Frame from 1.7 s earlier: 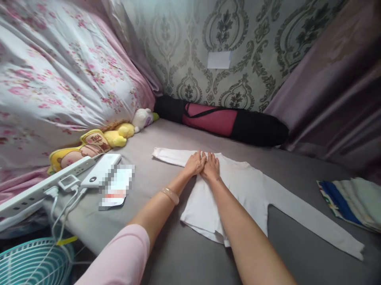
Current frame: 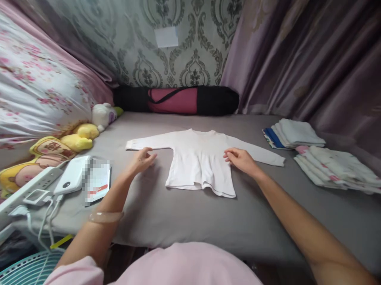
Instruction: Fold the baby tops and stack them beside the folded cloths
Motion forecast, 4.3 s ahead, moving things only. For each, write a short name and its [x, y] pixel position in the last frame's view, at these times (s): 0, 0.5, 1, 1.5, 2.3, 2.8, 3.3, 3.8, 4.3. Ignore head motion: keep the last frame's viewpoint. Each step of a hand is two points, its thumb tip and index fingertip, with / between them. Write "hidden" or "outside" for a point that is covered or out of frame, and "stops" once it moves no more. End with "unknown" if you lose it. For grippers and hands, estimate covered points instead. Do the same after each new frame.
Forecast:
left hand: [156, 156]/[153, 151] [172, 188]/[169, 177] [169, 180]/[171, 177] [162, 180]/[168, 175] [159, 181]/[164, 183] [158, 182]/[164, 183] [159, 182]/[164, 183] [168, 153]/[167, 161] [172, 149]/[172, 150]
right hand: [227, 155]/[221, 154] [234, 201]/[231, 192] [233, 198]/[228, 192] [246, 187]/[235, 190] [229, 177]/[228, 182] [204, 157]/[203, 148] [217, 215]/[203, 191] [194, 150]/[189, 149] [187, 152]/[190, 145]

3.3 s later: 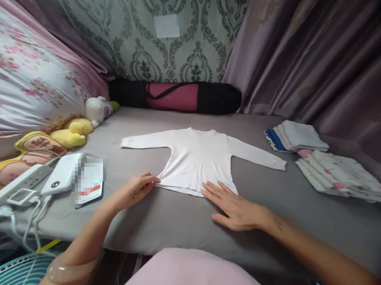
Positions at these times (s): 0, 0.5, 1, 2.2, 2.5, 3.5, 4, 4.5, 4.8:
left hand: [155, 184]/[161, 184] [166, 153]/[164, 161] [170, 148]/[170, 149] [175, 144]/[175, 144] [214, 156]/[215, 158] [229, 156]/[227, 159] [204, 182]/[201, 165] [193, 196]/[202, 183] [185, 208]/[197, 193]
right hand: [216, 221]/[201, 195] [193, 150]/[188, 149] [186, 151]/[190, 144] [199, 213]/[191, 216] [239, 194]/[235, 194] [232, 192]/[231, 198] [205, 163]/[205, 152] [213, 198]/[203, 183] [223, 219]/[209, 199]

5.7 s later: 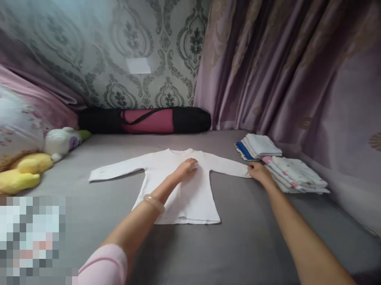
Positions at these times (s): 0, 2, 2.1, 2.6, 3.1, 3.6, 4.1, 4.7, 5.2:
left hand: [196, 169]/[200, 163] [192, 161]/[189, 150] [184, 157]/[182, 150] [167, 151]/[167, 151] [167, 161]/[171, 154] [173, 161]/[177, 152] [178, 163]/[177, 157] [178, 164]/[175, 156] [171, 167]/[169, 158]
right hand: [249, 167]/[248, 166] [200, 139]/[200, 139] [197, 140]/[196, 140] [173, 151]/[172, 157] [174, 160]/[176, 154] [175, 162]/[178, 154] [187, 160]/[196, 154] [197, 160]/[204, 154] [197, 160]/[203, 154]

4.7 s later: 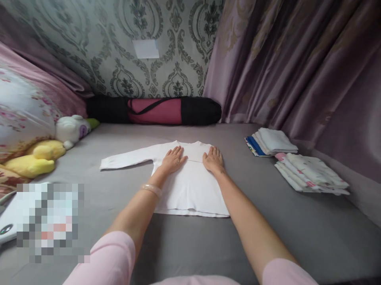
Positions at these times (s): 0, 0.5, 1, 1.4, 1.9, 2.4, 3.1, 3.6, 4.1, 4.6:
left hand: [186, 157]/[183, 149] [179, 160]/[177, 150] [165, 199]/[166, 181] [137, 184]/[142, 178] [115, 160]/[107, 164] [111, 142]/[106, 142] [158, 121]/[157, 124] [172, 132]/[175, 134] [162, 153]/[164, 143] [174, 153]/[176, 144]
right hand: [206, 154]/[212, 148] [205, 154]/[212, 148] [202, 155]/[206, 149] [197, 153]/[200, 146] [164, 154]/[165, 147] [159, 151]/[163, 144] [159, 152]/[162, 148] [203, 142]/[192, 146] [200, 148]/[199, 146] [198, 149]/[195, 142]

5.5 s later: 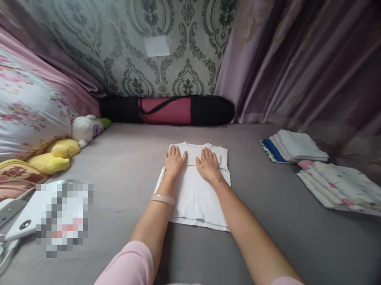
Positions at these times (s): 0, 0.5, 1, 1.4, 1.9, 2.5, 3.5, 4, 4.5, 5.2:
white long-sleeved baby top: [195, 184] [196, 181] [196, 182] [195, 184] [195, 186] [194, 185] [195, 185] [197, 202] [198, 185] [197, 170]
left hand: [186, 152]/[178, 147] [182, 151]/[178, 146] [189, 197]/[190, 178] [176, 213]/[181, 193] [158, 227]/[169, 211] [147, 221]/[156, 215] [141, 215]/[152, 212] [134, 234]/[149, 234] [144, 185]/[150, 179] [162, 153]/[166, 151]
right hand: [198, 158]/[203, 150] [206, 160]/[209, 151] [200, 194]/[196, 179] [205, 219]/[196, 202] [219, 251]/[205, 228] [244, 234]/[232, 226] [256, 227]/[242, 220] [269, 252]/[252, 244] [258, 198]/[251, 192] [236, 154]/[235, 152]

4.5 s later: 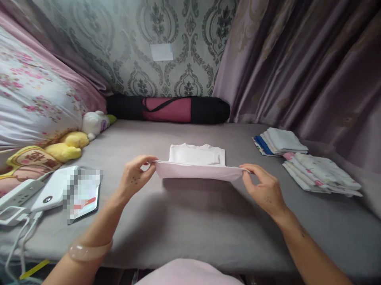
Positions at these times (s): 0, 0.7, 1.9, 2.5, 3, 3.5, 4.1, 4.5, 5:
white long-sleeved baby top: [198, 165] [196, 158] stops
left hand: [154, 165]/[158, 161] [166, 144]/[169, 142] [172, 145]/[172, 143] [172, 143]/[171, 145] [173, 144]/[172, 142] [190, 152]/[188, 147] [187, 152]/[180, 146] [182, 154]/[179, 147] [179, 156]/[178, 149]
right hand: [246, 173]/[240, 170] [230, 144]/[229, 144] [224, 148]/[226, 151] [224, 148]/[227, 151] [225, 146]/[225, 146] [192, 155]/[192, 147] [205, 153]/[212, 147] [210, 154]/[214, 148] [218, 157]/[220, 149]

